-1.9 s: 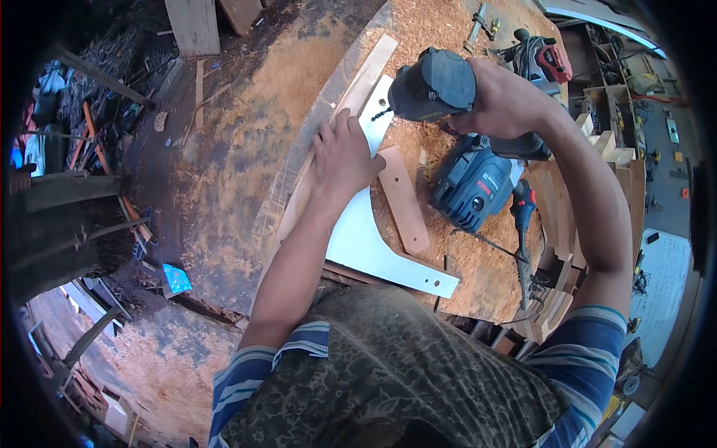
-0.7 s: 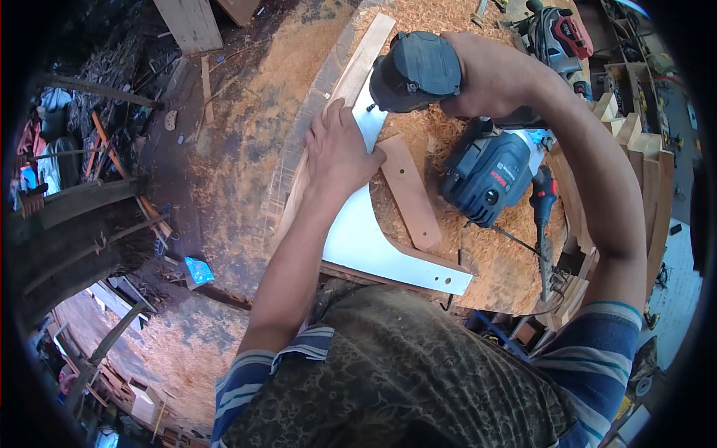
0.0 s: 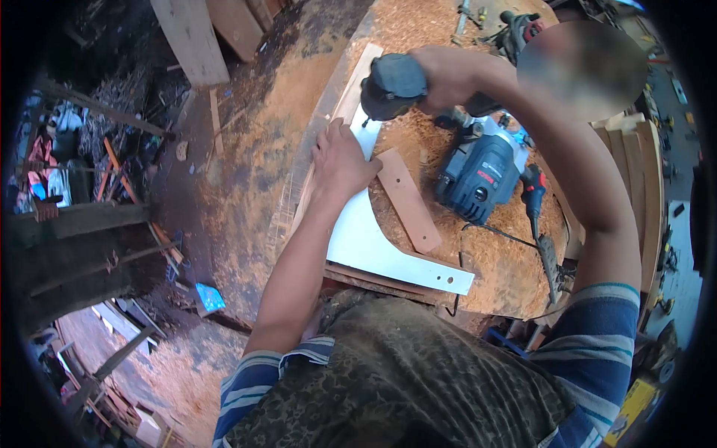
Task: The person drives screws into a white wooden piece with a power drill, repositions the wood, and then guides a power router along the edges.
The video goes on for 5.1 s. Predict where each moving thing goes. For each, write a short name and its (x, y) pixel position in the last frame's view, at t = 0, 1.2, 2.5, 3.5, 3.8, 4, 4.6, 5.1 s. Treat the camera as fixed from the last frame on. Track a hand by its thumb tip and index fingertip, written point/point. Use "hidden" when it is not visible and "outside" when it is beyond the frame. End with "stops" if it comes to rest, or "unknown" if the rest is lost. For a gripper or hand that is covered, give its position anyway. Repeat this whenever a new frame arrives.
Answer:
dark cordless drill: (401, 86) (560, 299) hidden (567, 299) stops
blue Bosch power router: (482, 174) (482, 174) (484, 162) (537, 291) (527, 298) (526, 280) (519, 261) (507, 257)
left hand: (370, 161)/(341, 126) (372, 153)/(355, 120) (445, 130)/(456, 101) (492, 297)/(486, 283) (486, 313)/(477, 301) (486, 297)/(475, 285) (480, 286)/(464, 267) (473, 282)/(454, 276)
right hand: (425, 102)/(407, 91) (547, 283)/(550, 284) (522, 183)/(547, 165) (564, 261)/(581, 244) (559, 274)/(571, 261) (555, 262)/(560, 256) (551, 242)/(555, 226) (547, 244)/(548, 229)

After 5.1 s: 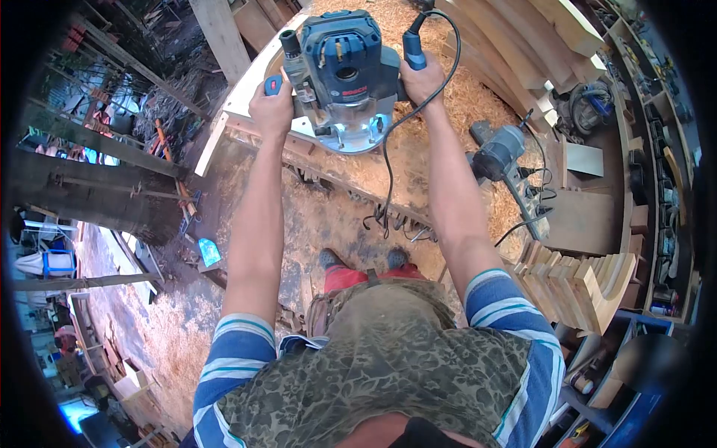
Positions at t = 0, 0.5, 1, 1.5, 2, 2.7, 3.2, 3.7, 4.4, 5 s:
blue Bosch power router: (342, 76) (342, 76) (359, 80) (351, 82) (350, 85) (352, 81) (352, 85) (350, 83) (337, 81) (319, 80)
left hand: (288, 82)/(278, 85) (285, 79)/(277, 81) (282, 82)/(279, 85) (284, 85)/(275, 83) (281, 82)/(273, 82) (284, 78)/(274, 83) (281, 81)/(270, 83) (277, 87)/(265, 87) (262, 91)/(254, 92) (249, 91)/(239, 91)
right hand: (396, 62)/(411, 61) (401, 60)/(412, 62) (398, 60)/(413, 63) (399, 63)/(412, 68) (397, 64)/(410, 67) (397, 66)/(411, 67) (395, 64)/(406, 66) (387, 58)/(400, 60) (372, 51)/(384, 52) (351, 46)/(362, 47)

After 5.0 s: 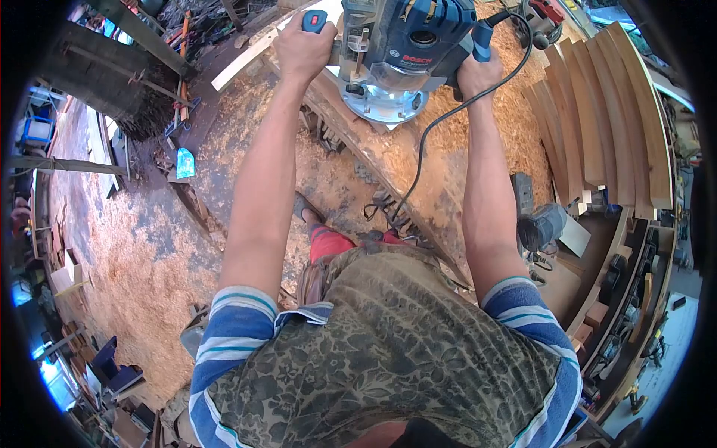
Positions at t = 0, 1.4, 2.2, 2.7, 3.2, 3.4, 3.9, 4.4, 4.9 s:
blue Bosch power router: (403, 52) (363, 23) (350, 9) (346, 4) outside outside outside outside outside
left hand: (331, 24)/(317, 17) (294, 5)/outside outside outside outside outside outside outside outside
right hand: (464, 42)/(470, 49) (425, 8)/(432, 15) outside/(417, 3) outside outside outside outside outside outside

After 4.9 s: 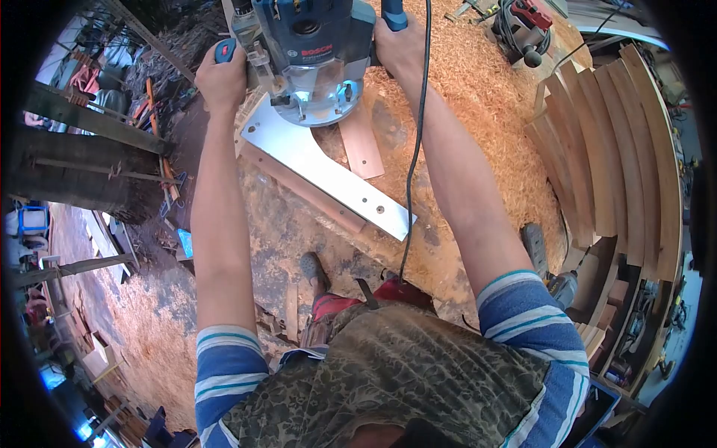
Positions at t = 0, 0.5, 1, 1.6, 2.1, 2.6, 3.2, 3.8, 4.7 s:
blue Bosch power router: (314, 49) (316, 45) (320, 41) (325, 32) (333, 30) (340, 26) (346, 19) (353, 16) (363, 10)
left hand: (238, 46)/(228, 44) (245, 38)/(235, 36) (248, 30)/(240, 31) (261, 20)/(253, 18) (272, 12)/(266, 8) (282, 4)/(277, 1) outside outside outside
right hand: (378, 18)/(389, 24) (383, 16)/(393, 22) (385, 13)/(396, 19) (391, 13)/(402, 21) (398, 17)/(411, 26) (402, 18)/(416, 28) (405, 13)/(420, 24) (413, 12)/(426, 24) (423, 6)/(432, 17)

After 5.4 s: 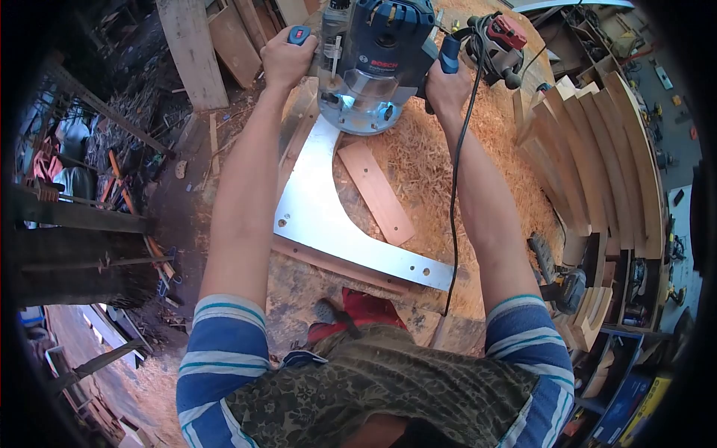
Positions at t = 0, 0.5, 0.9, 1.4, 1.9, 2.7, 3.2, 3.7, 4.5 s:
blue Bosch power router: (375, 60) (378, 58) (383, 55) (386, 47) (382, 34) (412, 65) (446, 269) (471, 200) (467, 144)
left hand: (313, 36)/(304, 32) (315, 33)/(307, 32) (320, 30)/(310, 28) (324, 26)/(315, 24) (324, 25)/(314, 20) (336, 40)/(315, 37) (337, 128)/(319, 113) (376, 137)/(360, 125) (397, 126)/(390, 110)
right hand: (434, 57)/(440, 63) (434, 56)/(443, 62) (436, 54)/(442, 61) (435, 50)/(444, 59) (433, 56)/(442, 56) (464, 80)/(478, 66) (531, 164)/(570, 145) (520, 157)/(546, 143) (494, 159)/(518, 148)

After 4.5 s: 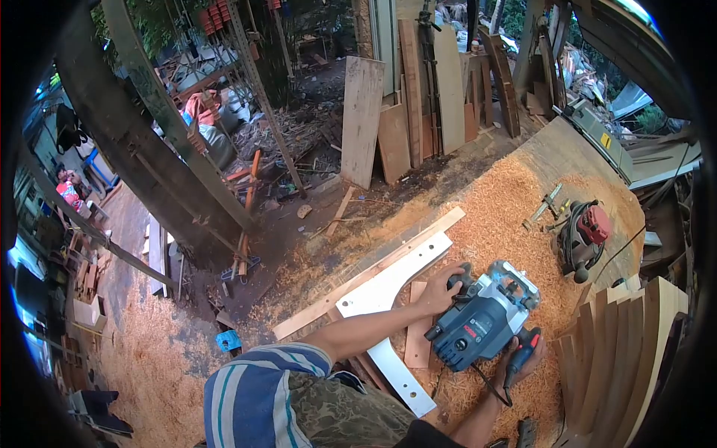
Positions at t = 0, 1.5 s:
blue Bosch power router: (482, 319) (227, 420)
left hand: (460, 286)/(461, 271) (185, 403)/(183, 396)
right hand: (518, 340)/(542, 338) (176, 301)/(177, 288)

